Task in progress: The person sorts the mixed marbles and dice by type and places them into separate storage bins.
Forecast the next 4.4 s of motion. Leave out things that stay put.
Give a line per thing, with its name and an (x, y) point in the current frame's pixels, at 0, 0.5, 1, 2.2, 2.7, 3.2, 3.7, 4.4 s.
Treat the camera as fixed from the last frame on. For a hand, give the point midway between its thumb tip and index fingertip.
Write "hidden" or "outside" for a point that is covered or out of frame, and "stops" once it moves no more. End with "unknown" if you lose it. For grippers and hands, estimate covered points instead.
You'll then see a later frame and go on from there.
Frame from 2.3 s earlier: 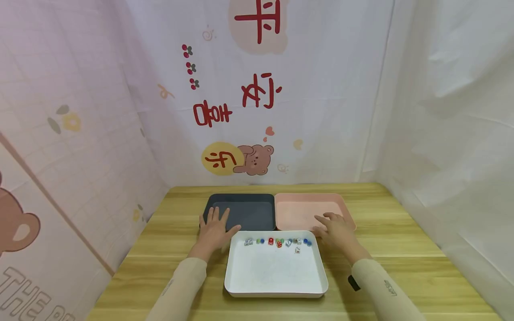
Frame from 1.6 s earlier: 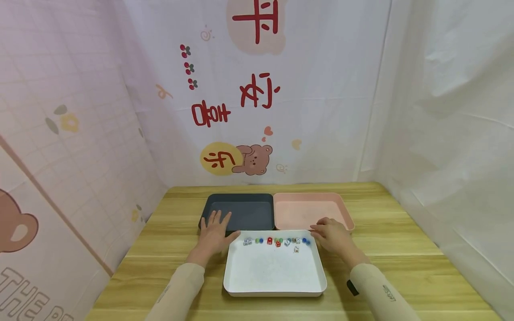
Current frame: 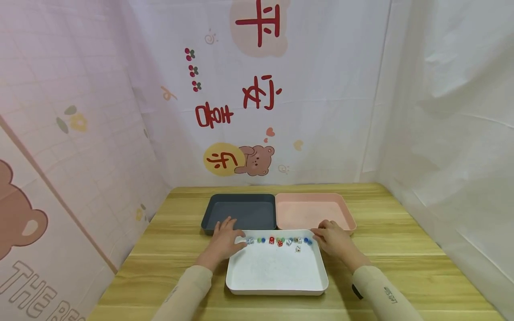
white die: (248, 241) (247, 241) (247, 241) (237, 229) (233, 215) (238, 209) stops
left hand: (246, 243) (247, 244) (248, 246) (237, 232) (233, 218) (238, 212) (241, 216) (237, 212)

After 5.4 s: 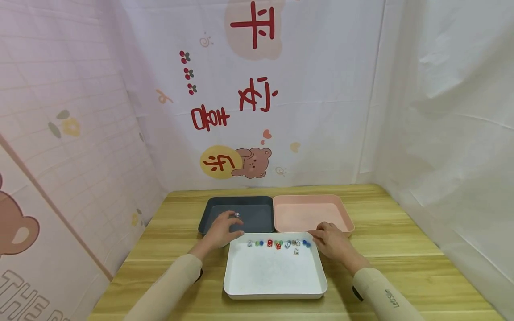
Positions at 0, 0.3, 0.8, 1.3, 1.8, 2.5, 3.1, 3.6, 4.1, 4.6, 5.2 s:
white die: (250, 244) (250, 244) (250, 244) (249, 244) (249, 245) (247, 243) (242, 231) (233, 222) (229, 216) (231, 217) (235, 217)
left hand: (243, 231) (245, 238) (248, 245) (250, 248) (249, 249) (248, 246) (242, 235) (233, 225) (229, 218) (230, 220) (234, 219)

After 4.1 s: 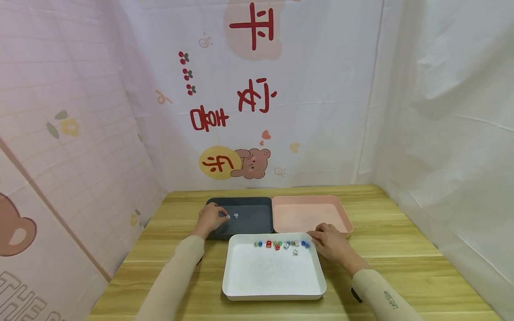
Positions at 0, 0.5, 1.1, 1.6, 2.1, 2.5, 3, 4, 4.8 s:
left hand: (228, 219) (229, 221) (233, 220) (231, 219) (236, 220) (243, 224) (254, 232) (265, 246) (269, 249)

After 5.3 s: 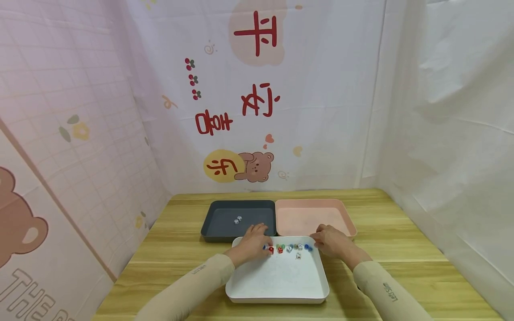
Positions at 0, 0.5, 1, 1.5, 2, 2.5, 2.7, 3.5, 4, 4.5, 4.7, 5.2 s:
red die: (271, 250) (271, 250) (267, 241) (258, 231) (242, 220) (230, 216) (228, 216) (229, 224) stops
left hand: (272, 252) (272, 253) (268, 247) (258, 235) (243, 224) (230, 219) (228, 221) (227, 223) (231, 220) (246, 222) (253, 223) (266, 233)

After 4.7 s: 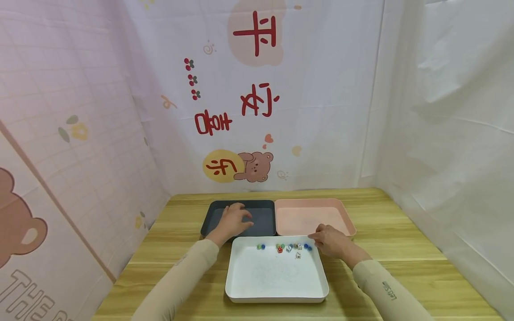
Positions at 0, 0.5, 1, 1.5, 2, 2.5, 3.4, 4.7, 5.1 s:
red die: (279, 251) (279, 251) (279, 251) (279, 251) (281, 251) (280, 252) (261, 222) (224, 223) (224, 225)
left hand: (252, 223) (266, 233) (277, 246) (281, 250) (282, 255) (282, 256) (263, 227) (222, 224) (222, 220)

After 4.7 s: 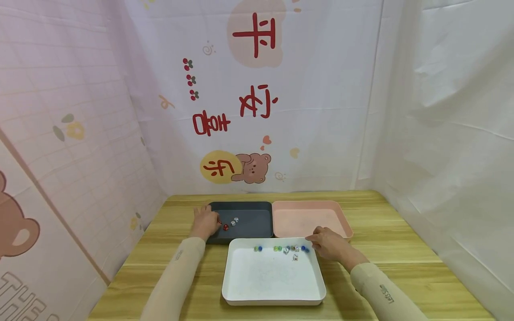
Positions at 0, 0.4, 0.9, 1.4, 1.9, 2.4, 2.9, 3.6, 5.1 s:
left hand: (219, 225) (219, 221) (219, 222) (224, 229) (230, 244) (230, 254) (230, 255) unknown
right hand: (311, 245) (311, 244) (311, 244) (311, 244) (311, 244) (310, 243) (292, 240) (261, 251) (284, 223)

